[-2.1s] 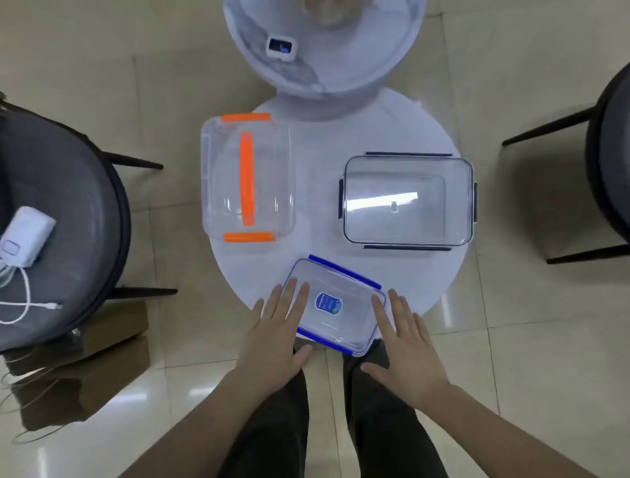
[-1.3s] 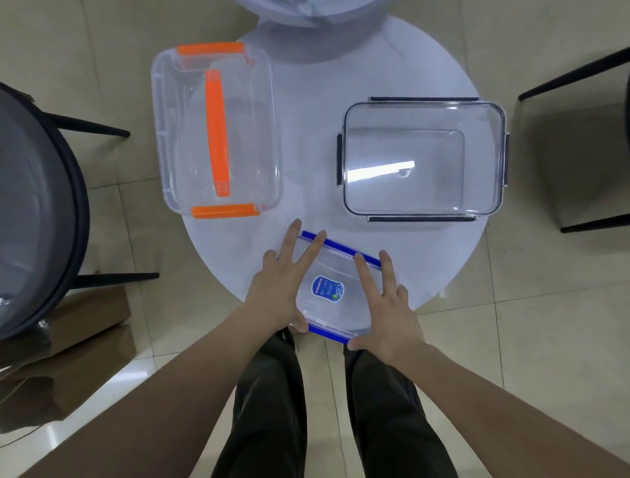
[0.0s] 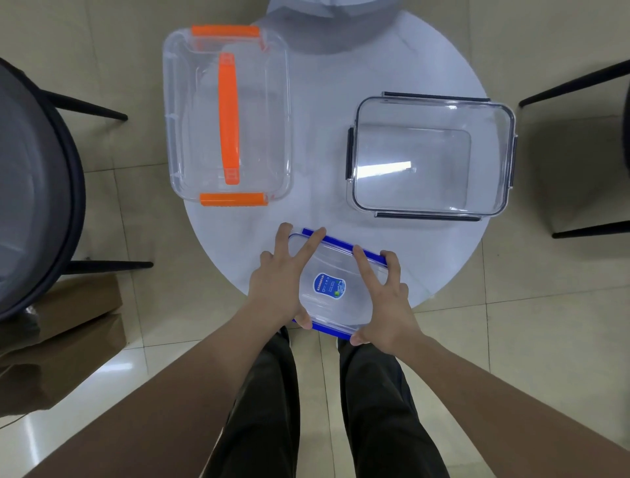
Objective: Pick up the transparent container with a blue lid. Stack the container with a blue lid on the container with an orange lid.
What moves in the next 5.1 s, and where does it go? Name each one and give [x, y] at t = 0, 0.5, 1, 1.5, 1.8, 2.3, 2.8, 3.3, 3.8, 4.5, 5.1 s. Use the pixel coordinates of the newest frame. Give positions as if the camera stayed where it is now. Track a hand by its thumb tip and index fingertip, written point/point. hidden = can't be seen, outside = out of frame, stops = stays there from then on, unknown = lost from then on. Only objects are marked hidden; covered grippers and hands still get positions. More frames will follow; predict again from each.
clear container with blue lid clips: [333, 286] [327, 296] [327, 289] [341, 248] [363, 254] [358, 262] [334, 231] [236, 131] [203, 79] [209, 107] [209, 108]
clear container with orange handle: [228, 117] [228, 117] [228, 117] [228, 117] [228, 117] [228, 117] [228, 117] [228, 117] [228, 117] [228, 117] [225, 131]
left hand: [318, 306]/[317, 226] [304, 278]/[273, 227] [267, 264]/[253, 245] [269, 282]/[250, 273] [312, 310]/[282, 302] [314, 306]/[302, 265] [291, 278]/[284, 244] [197, 167]/[196, 153] [170, 106]/[173, 106] [170, 54]/[189, 103] [173, 63]/[173, 117]
right hand: [345, 333]/[358, 248] [345, 341]/[357, 259] [367, 353]/[386, 243] [358, 350]/[389, 275] [349, 328]/[381, 268] [380, 331]/[382, 283] [374, 274]/[371, 244] [279, 165]/[290, 144] [250, 114]/[250, 116] [255, 81]/[256, 103] [255, 82]/[259, 102]

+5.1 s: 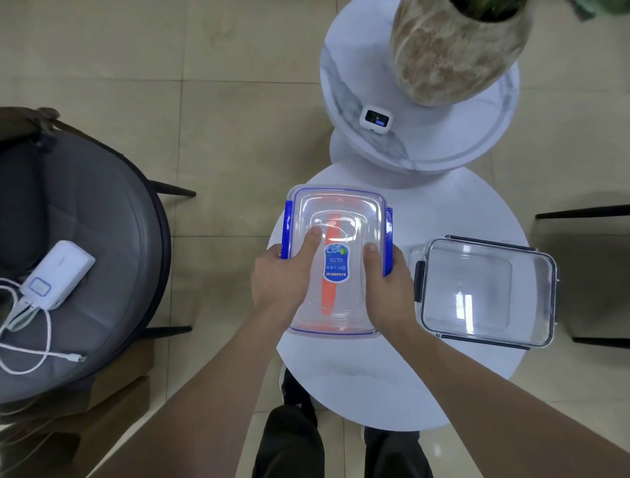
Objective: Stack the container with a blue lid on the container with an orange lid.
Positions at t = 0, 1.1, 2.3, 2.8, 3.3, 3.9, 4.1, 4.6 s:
clear container with blue lid clips: [337, 261] [340, 268] [605, 319] [599, 316] [603, 315] [605, 315] [601, 313] [566, 301]
clear container with orange handle: [331, 264] [335, 270] [568, 314] [564, 312] [568, 312] [568, 313] [565, 310] [533, 300]
left hand: [315, 227]/[303, 260] [329, 237]/[310, 264] [605, 275]/[548, 294] [585, 280]/[553, 293] [588, 275]/[559, 286] [596, 279]/[559, 289] [596, 279]/[556, 289] [499, 267]/[491, 266]
right hand: [371, 242]/[366, 251] [377, 250]/[372, 267] outside/[629, 299] outside/[614, 303] outside/[619, 301] outside outside [582, 403]/[559, 387]

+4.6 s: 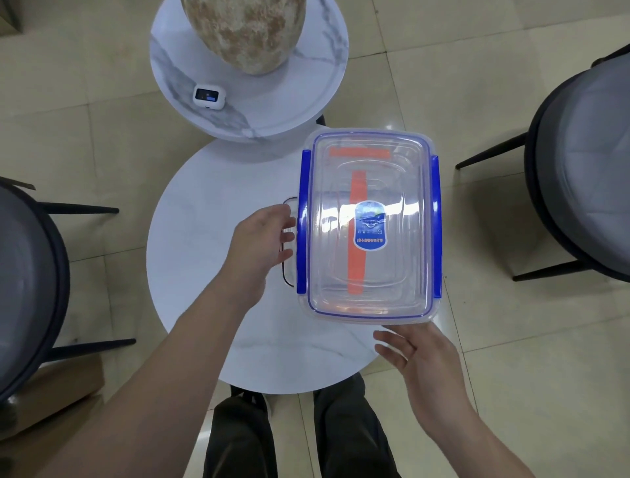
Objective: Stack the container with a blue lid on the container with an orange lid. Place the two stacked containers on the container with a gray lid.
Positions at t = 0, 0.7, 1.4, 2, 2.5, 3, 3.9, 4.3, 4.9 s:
clear container with blue lid clips: [369, 226] [368, 227] [359, 223] [367, 234] [367, 218] [370, 214] [369, 205] [370, 202] [370, 192]
clear container with orange handle: [357, 234] [355, 234] [348, 232] [353, 242] [351, 231] [352, 225] [349, 217] [351, 215] [352, 211]
left hand: [290, 205]/[296, 207] [298, 242]/[305, 237] [345, 286]/[339, 280] [274, 267]/[271, 264] [282, 276]/[278, 278] [282, 270]/[276, 271] [284, 268]/[280, 269] [283, 265]/[278, 267] [281, 285]/[284, 295]
right hand: [403, 321]/[392, 311] [415, 301]/[406, 294] [432, 244]/[423, 230] [418, 289]/[420, 270] [420, 264]/[421, 243] [420, 256]/[421, 239] [420, 237]/[419, 226] [422, 240]/[420, 227] [412, 277]/[412, 279]

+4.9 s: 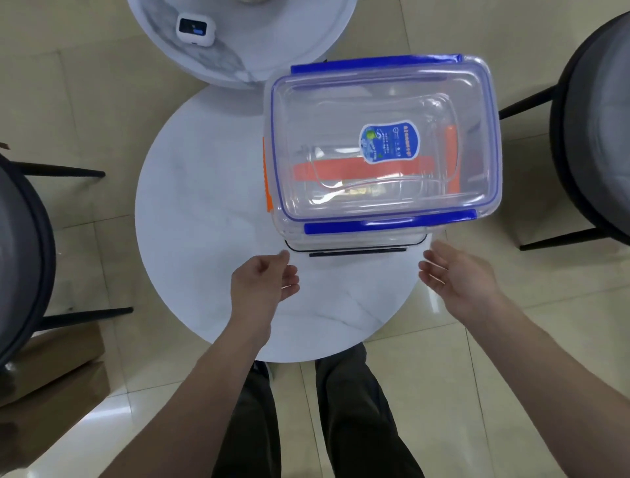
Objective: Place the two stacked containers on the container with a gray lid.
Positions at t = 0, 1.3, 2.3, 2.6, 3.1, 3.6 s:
clear container with blue lid clips: [384, 146] [426, 140] [465, 139] [471, 114] [473, 65] [474, 50]
clear container with orange handle: [362, 169] [393, 162] [418, 159] [422, 135] [424, 94] [423, 85]
clear container with gray lid clips: [354, 201] [368, 200] [374, 189] [374, 164] [373, 124] [373, 113]
left hand: [284, 251]/[287, 261] [314, 217]/[301, 223] [330, 190]/[310, 193] [328, 165]/[310, 168] [327, 131]/[309, 130] [327, 118]/[309, 120]
right hand: [428, 242]/[427, 245] [400, 248]/[405, 258] [382, 251]/[386, 269] [378, 233]/[381, 253] [376, 198]/[378, 220] [376, 187]/[379, 211]

